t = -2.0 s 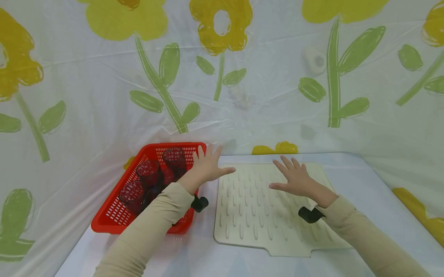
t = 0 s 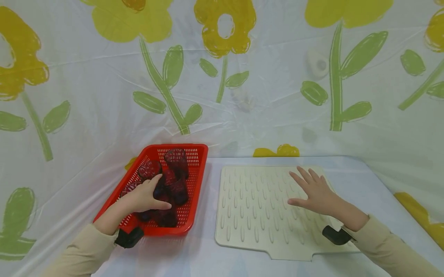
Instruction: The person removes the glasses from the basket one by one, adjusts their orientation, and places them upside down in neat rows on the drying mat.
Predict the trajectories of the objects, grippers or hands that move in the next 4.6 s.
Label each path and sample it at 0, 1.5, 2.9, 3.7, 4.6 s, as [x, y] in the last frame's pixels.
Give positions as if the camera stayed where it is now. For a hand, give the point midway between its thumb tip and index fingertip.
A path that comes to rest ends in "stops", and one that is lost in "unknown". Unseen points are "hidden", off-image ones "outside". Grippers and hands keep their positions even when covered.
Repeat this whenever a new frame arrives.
smoky blue translucent glass: [164, 215] [158, 211] [168, 189] [186, 176] [215, 174]
left hand: [163, 192] [158, 201] [155, 177] [172, 168] [195, 166]

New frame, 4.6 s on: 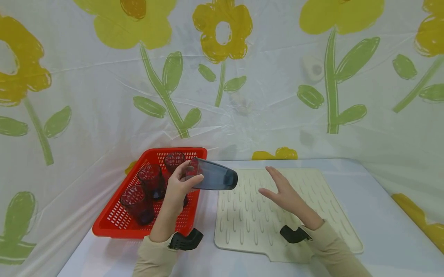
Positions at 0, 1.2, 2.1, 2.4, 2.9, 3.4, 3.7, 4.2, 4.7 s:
smoky blue translucent glass: [213, 175] [241, 177] [249, 176] [248, 175] [250, 171] [254, 172] [256, 172] [265, 171] [278, 166]
left hand: [194, 168] [223, 172] [228, 172] [227, 172] [230, 172] [236, 175] [236, 176] [231, 177] [225, 176]

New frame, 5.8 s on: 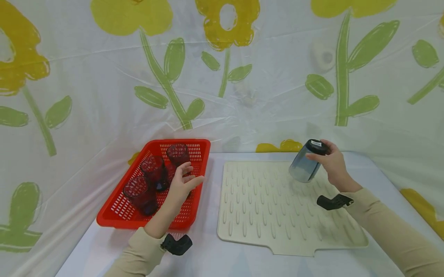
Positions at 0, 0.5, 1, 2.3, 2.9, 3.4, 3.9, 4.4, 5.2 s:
smoky blue translucent glass: [308, 160] [312, 160] [315, 162] stops
left hand: [195, 171] [172, 168] [164, 172] [164, 175] [167, 170] [171, 172] [172, 173] [172, 173] [168, 162]
right hand: [315, 146] [318, 146] [320, 148] [322, 151] [321, 153] [322, 154] [326, 159] [329, 162] [311, 165]

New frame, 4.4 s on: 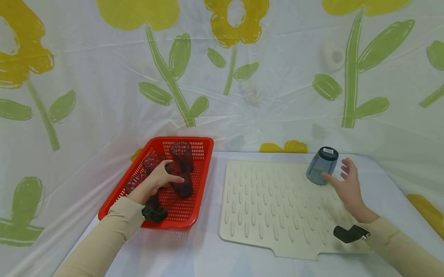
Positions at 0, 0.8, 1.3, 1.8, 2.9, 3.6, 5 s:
smoky blue translucent glass: [180, 180] [176, 169] [178, 155] [189, 148] [224, 151] [239, 156] [256, 164]
left hand: [175, 171] [171, 160] [172, 146] [182, 139] [214, 142] [228, 147] [237, 160]
right hand: [336, 165] [317, 167] [306, 165] [293, 161] [272, 161] [263, 164] [266, 167]

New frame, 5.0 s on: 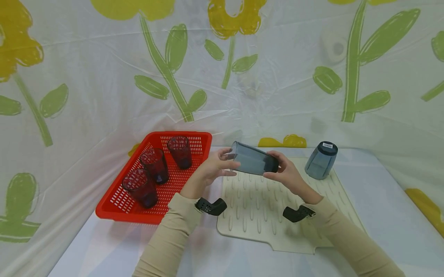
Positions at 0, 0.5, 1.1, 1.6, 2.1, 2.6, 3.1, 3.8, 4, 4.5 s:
smoky blue translucent glass: [254, 160] [258, 163] [264, 165] [274, 160] [278, 158] stops
left hand: [235, 156] [238, 166] [239, 165] [228, 159] [203, 153] [183, 158] [159, 157] [137, 161] [134, 164] [131, 170]
right hand: [265, 163] [270, 162] [273, 156] [277, 148] stops

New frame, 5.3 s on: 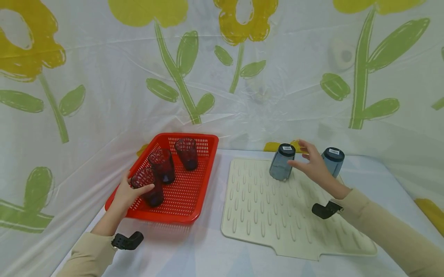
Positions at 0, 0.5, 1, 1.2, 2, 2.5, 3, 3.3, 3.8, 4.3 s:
smoky blue translucent glass: [147, 187] [146, 187] [142, 182] [140, 178] [151, 157] [173, 151] [197, 150] [211, 151] [231, 153] [246, 158]
left hand: [139, 177] [140, 180] [137, 174] [135, 169] [146, 146] [167, 138] [187, 137] [199, 139] [217, 143] [229, 146]
right hand: [293, 151] [299, 155] [305, 156] [304, 160] [298, 163] [295, 162] [289, 160] [284, 159] [278, 159] [271, 158]

